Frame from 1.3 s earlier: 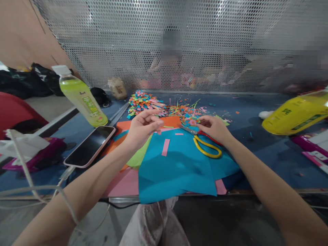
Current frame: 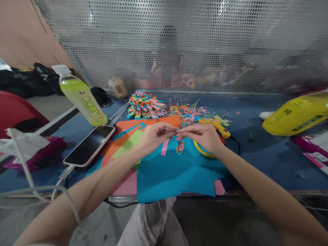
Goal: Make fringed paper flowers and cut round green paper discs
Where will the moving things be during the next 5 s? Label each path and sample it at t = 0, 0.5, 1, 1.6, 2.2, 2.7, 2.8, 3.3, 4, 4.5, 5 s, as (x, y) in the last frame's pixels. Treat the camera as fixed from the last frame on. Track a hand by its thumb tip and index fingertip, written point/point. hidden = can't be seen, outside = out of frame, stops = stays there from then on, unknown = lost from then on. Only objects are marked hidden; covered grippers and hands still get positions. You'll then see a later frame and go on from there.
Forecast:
small multicolored fringed paper flower: (180, 147) (180, 147) (180, 147) (180, 147) (180, 147) (180, 147) (180, 147) (175, 146) (174, 139) (174, 144) (174, 144)
left hand: (175, 133)/(175, 130) (176, 134)/(175, 124) (177, 138)/(182, 132) (177, 134)/(166, 106) (178, 139)/(180, 113) (170, 127)/(173, 120) (171, 129)/(174, 122) (177, 156)/(181, 136) (175, 148)/(179, 129) (178, 151)/(181, 136) (183, 145)/(187, 130)
right hand: (181, 135)/(178, 132) (183, 134)/(175, 128) (183, 137)/(178, 129) (182, 138)/(177, 131) (183, 135)/(181, 131) (193, 125)/(194, 128) (194, 124)/(196, 128) (190, 130)/(187, 125) (190, 135)/(198, 128) (194, 126)/(194, 123) (184, 139)/(180, 131)

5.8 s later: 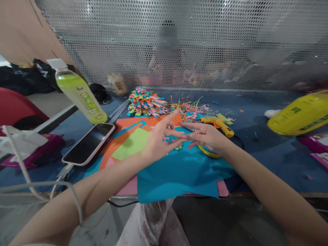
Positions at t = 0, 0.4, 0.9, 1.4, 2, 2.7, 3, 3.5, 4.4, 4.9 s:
small multicolored fringed paper flower: (177, 145) (177, 145) (177, 145) (177, 145) (177, 145) (176, 144) (176, 144) (176, 147) (180, 137) (182, 132)
left hand: (186, 138)/(179, 111) (182, 133)/(175, 109) (184, 138)/(187, 116) (177, 135)/(180, 125) (171, 136)/(177, 131) (178, 141)/(180, 130) (177, 145)/(182, 134) (177, 152)/(183, 140) (178, 135)/(181, 129) (179, 135)/(177, 126)
right hand: (187, 136)/(180, 124) (190, 127)/(188, 122) (186, 139)/(184, 132) (207, 117)/(209, 115) (226, 147)/(222, 142) (239, 195)/(205, 174) (190, 145)/(183, 141) (184, 139)/(179, 134) (183, 141)/(181, 135) (184, 134)/(183, 134)

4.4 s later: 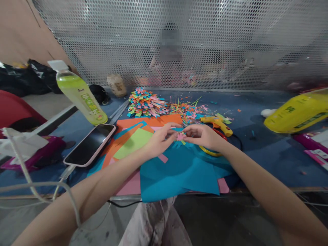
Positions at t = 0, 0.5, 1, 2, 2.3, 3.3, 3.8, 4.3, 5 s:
small multicolored fringed paper flower: (181, 137) (183, 132) (183, 132) (183, 132) (190, 124) (178, 138) stops
yellow hot glue gun: (217, 123) (217, 123) (217, 123) (217, 123) hidden hidden (215, 121) (214, 120) (214, 106)
thin pink paper strip: (181, 132) (181, 132) (181, 132) (181, 132) (181, 132) (181, 132) hidden hidden (175, 127)
left hand: (179, 134)/(181, 129) (180, 135)/(178, 126) (180, 135)/(178, 127) (178, 130)/(176, 127) (164, 123)/(167, 122) (180, 140)/(185, 125) (170, 132)/(175, 122) (171, 133)/(175, 123) (170, 130)/(174, 112)
right hand: (184, 140)/(181, 135) (185, 133)/(184, 133) (185, 133)/(184, 135) (188, 129)/(189, 136) (194, 125)/(196, 128) (197, 131)/(195, 130) (216, 123)/(224, 121) (208, 124)/(220, 124) (213, 113)/(219, 111)

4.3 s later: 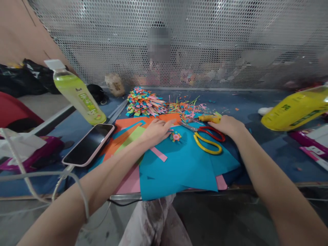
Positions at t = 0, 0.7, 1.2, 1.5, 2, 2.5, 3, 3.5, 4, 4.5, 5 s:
yellow hot glue gun: (212, 119) (212, 105) (203, 107) (202, 113) (202, 114) (202, 114) (201, 114) (201, 113) (200, 113) (202, 110) (210, 117)
left hand: (170, 131)/(174, 122) (169, 129)/(172, 111) (169, 128)/(171, 110) (170, 123)/(162, 109) (173, 128)/(164, 114) (173, 128)/(164, 114) (173, 127)/(164, 115) (174, 127)/(166, 115) (173, 126)/(167, 116) (174, 127)/(168, 117) (172, 126)/(165, 114)
right hand: (207, 122)/(218, 122) (211, 111)/(217, 109) (204, 115)/(209, 109) (199, 121)/(207, 106) (201, 121)/(208, 106) (201, 121)/(208, 107) (201, 121)/(206, 104) (202, 121)/(207, 104) (202, 121)/(207, 106) (203, 119)/(208, 104) (207, 118)/(217, 111)

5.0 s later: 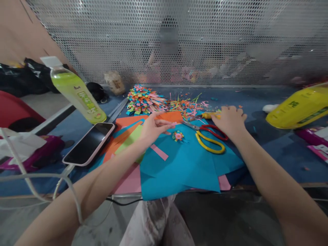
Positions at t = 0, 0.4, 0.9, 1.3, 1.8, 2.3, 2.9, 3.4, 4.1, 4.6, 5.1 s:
small multicolored fringed paper flower: (178, 136) (179, 136) (185, 126) (184, 127) (184, 127) (184, 127) (185, 127) (186, 127) (187, 135) (186, 136) (189, 131)
thin pink paper strip: (176, 124) (171, 121) (177, 125) (177, 127) (178, 128) (178, 129) (177, 130) (176, 129) (176, 136) (176, 134) (176, 133)
left hand: (173, 125)/(166, 112) (172, 122)/(165, 114) (174, 126)/(171, 113) (176, 128)/(173, 117) (178, 129)/(177, 121) (178, 128)/(178, 121) (177, 126)/(178, 119) (172, 121)/(169, 110) (176, 125)/(180, 129) (182, 133)/(179, 138) (173, 122)/(174, 121)
right hand: (209, 116)/(219, 109) (179, 139)/(178, 132) (186, 129)/(189, 124) (185, 130)/(187, 126) (186, 130)/(188, 126) (186, 130)/(189, 126) (186, 130)/(189, 126) (187, 130)/(189, 125) (195, 134)/(189, 137) (191, 135)/(186, 137) (190, 133)/(189, 132)

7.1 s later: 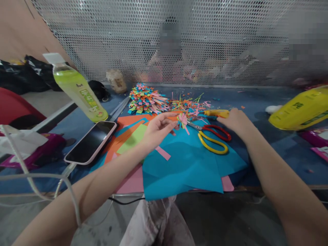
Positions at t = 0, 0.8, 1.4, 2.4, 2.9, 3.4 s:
yellow hot glue gun: (220, 113) (214, 103) (211, 104) (210, 104) (209, 104) (217, 115)
left hand: (179, 122)/(178, 116) (173, 119)/(172, 115) (172, 119)/(171, 115) (172, 119)/(171, 116) (173, 119)/(172, 117) (174, 123)/(176, 118)
right hand: (217, 116)/(225, 114) (214, 114)/(226, 99) (213, 117)/(220, 102) (217, 115)/(220, 103) (218, 114)/(220, 104) (216, 117)/(226, 112)

